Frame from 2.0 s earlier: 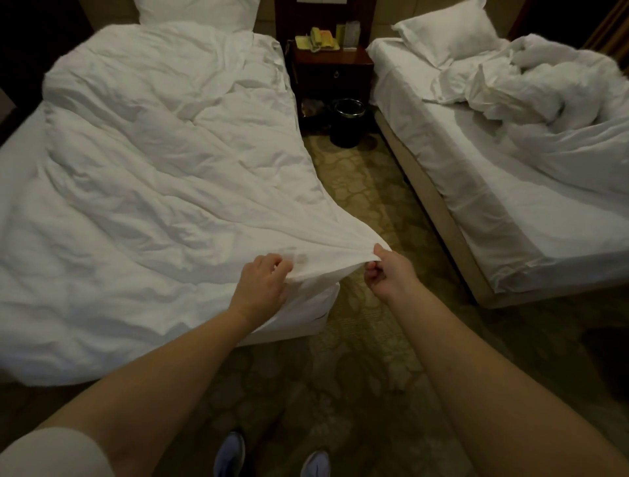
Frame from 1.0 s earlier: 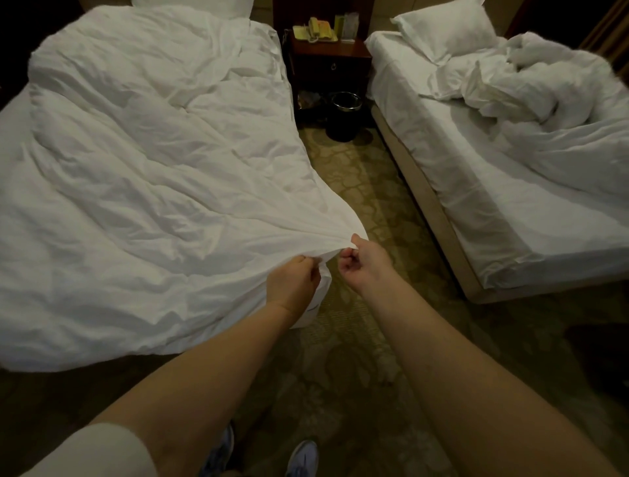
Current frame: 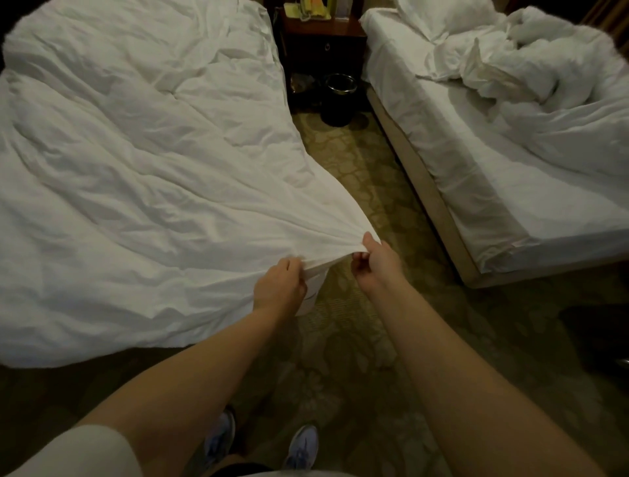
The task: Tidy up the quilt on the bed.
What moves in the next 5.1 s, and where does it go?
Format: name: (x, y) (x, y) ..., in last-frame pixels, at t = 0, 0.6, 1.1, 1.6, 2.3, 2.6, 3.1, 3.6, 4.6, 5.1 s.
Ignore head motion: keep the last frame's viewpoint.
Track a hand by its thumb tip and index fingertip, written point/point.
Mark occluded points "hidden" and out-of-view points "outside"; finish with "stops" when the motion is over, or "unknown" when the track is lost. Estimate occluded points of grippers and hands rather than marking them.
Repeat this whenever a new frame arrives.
white quilt: (152, 157) (153, 160) (156, 150) (161, 139) (130, 100) (121, 100) (118, 99) (120, 104) (126, 111) (114, 128)
left hand: (301, 274)/(297, 268) (332, 271)/(323, 258) (333, 248)/(332, 251) (342, 235)/(335, 243) (328, 199)/(325, 198) (322, 198)/(320, 197) (323, 180)/(319, 182) (332, 208)/(322, 208) (334, 215)/(324, 220) (231, 252)/(228, 246)
right hand: (362, 236)/(358, 236) (352, 235)/(349, 236) (349, 229)/(343, 232) (311, 255)/(318, 247) (278, 252)/(271, 249) (260, 258)/(258, 255) (273, 275)/(263, 278) (265, 288)/(266, 289) (257, 245)/(249, 266) (276, 212)/(263, 233)

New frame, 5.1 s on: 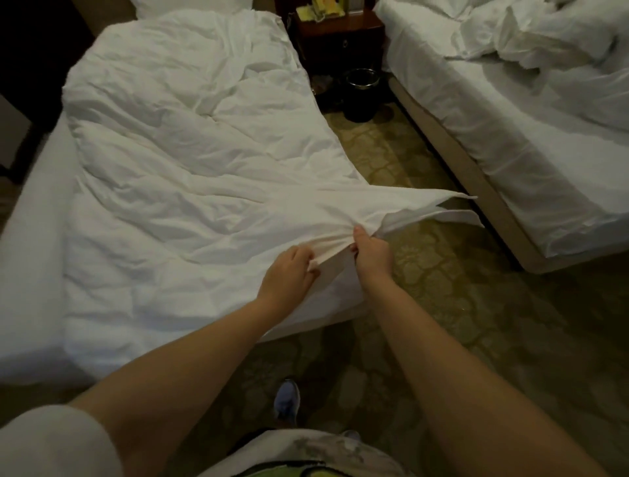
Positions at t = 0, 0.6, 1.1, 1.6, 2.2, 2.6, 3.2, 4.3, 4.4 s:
white quilt: (201, 162) (207, 176) (206, 179) (203, 174) (201, 171) (202, 174) (235, 162) (225, 194) (225, 194)
left hand: (314, 268)/(309, 262) (303, 283)/(299, 285) (327, 286)/(324, 277) (311, 236)/(312, 235) (313, 276)/(311, 276) (300, 273)/(295, 282) (333, 287)/(334, 276) (192, 405)/(198, 375) (167, 409)/(175, 378)
right hand: (357, 224)/(348, 246) (383, 224)/(381, 229) (381, 224)/(375, 233) (381, 206)/(374, 216) (383, 212)/(374, 219) (389, 239)/(381, 253) (425, 274)/(423, 283) (228, 363)/(242, 359) (208, 366)/(223, 362)

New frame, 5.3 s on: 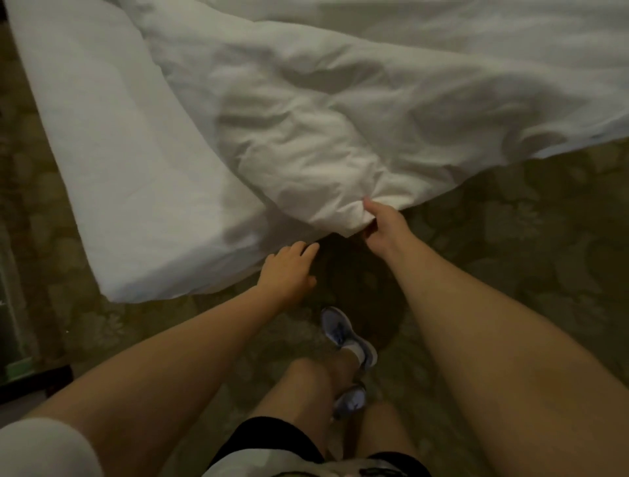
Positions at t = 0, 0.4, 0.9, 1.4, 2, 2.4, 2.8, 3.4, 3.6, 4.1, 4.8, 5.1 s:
white quilt: (364, 39) outside outside outside outside stops
left hand: (315, 271)/(316, 234) (309, 232)/(313, 223) (223, 318)/(210, 293) (236, 399)/(235, 360) (445, 234)/(438, 172) outside outside outside outside outside outside outside
right hand: (356, 200)/(360, 200) (287, 212)/(288, 223) (300, 225)/(298, 229) (379, 328)/(415, 312) (592, 168)/(618, 88) outside outside outside outside outside outside outside

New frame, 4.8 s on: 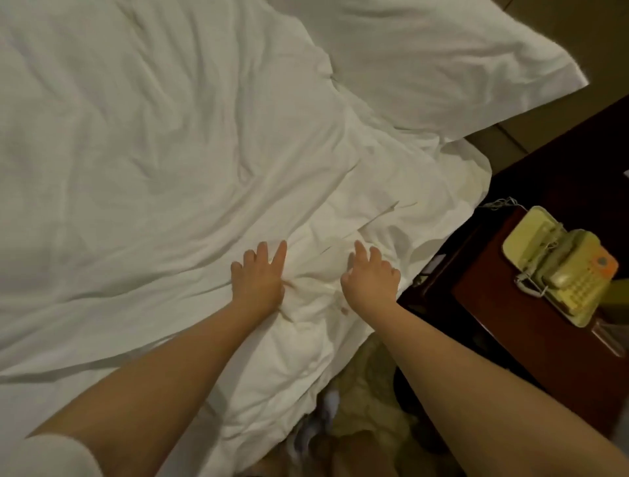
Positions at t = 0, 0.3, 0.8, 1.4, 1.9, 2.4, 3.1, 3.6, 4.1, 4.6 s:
white quilt: (108, 216) (108, 216) (323, 136) (343, 173) (344, 149) (212, 210) (378, 8) (308, 141) (319, 121) (330, 120)
left hand: (279, 277)/(280, 237) (338, 245)/(333, 207) (430, 191)/(426, 188) (450, 226)/(448, 221) (460, 224)/(443, 186) (419, 201)/(388, 185) (551, 87)/(526, 89) (489, 164)/(485, 175) (505, 110)/(497, 113) (529, 110)/(505, 88)
right hand: (352, 269)/(361, 237) (383, 209)/(401, 192) (432, 178)/(424, 187) (454, 199)/(451, 209) (489, 159)/(500, 173) (453, 17)/(463, 40) outside (579, 37)/(582, 54) (523, 34)/(581, 16) outside

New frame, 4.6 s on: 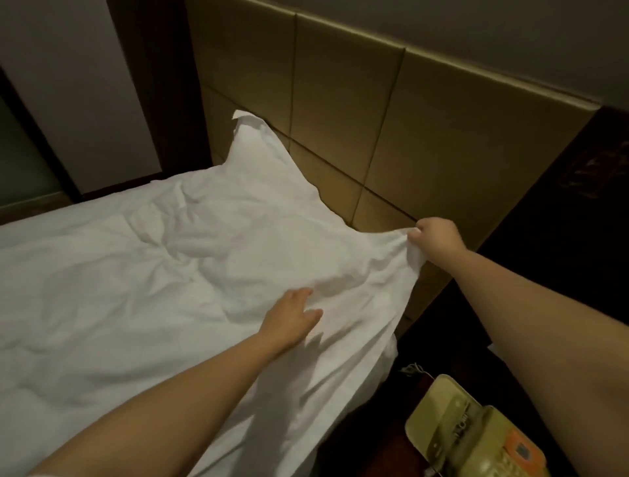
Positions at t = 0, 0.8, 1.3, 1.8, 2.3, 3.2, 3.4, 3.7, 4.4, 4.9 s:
white quilt: (128, 325) (83, 294) (89, 353) outside outside outside outside outside outside outside
left hand: (318, 307)/(309, 287) (322, 219)/(318, 189) (308, 333)/(301, 310) (188, 461)/(183, 419) outside outside outside outside outside unknown
right hand: (413, 233)/(417, 245) (454, 211)/(451, 223) (400, 294)/(405, 294) (252, 420)/(245, 381) outside outside outside outside outside unknown

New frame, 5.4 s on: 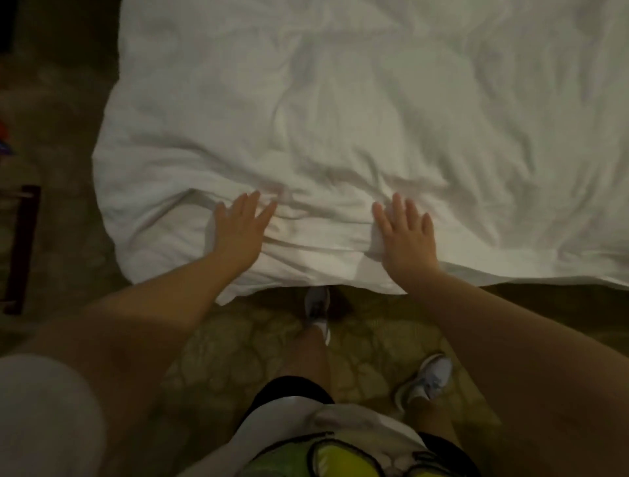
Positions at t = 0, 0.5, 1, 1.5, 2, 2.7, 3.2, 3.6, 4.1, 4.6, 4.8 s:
white quilt: (423, 98) (445, 89) (421, 138) (256, 171) (264, 162) (391, 99) stops
left hand: (258, 228)/(270, 195) (220, 203)/(223, 199) (222, 317)/(228, 297) (134, 280)/(128, 246) (130, 256)/(137, 244) (116, 356)/(116, 312) (101, 272)/(106, 213) (42, 164)/(57, 124) (53, 78)/(71, 53) outside outside
right hand: (389, 241)/(380, 197) (394, 233)/(381, 213) (406, 336)/(404, 298) (214, 292)/(192, 250) (189, 272)/(174, 236) (182, 371)/(174, 329) (211, 323)/(208, 254) (97, 194)/(100, 149) (97, 94)/(110, 65) (46, 37)/(73, 21) (73, 46)/(99, 28)

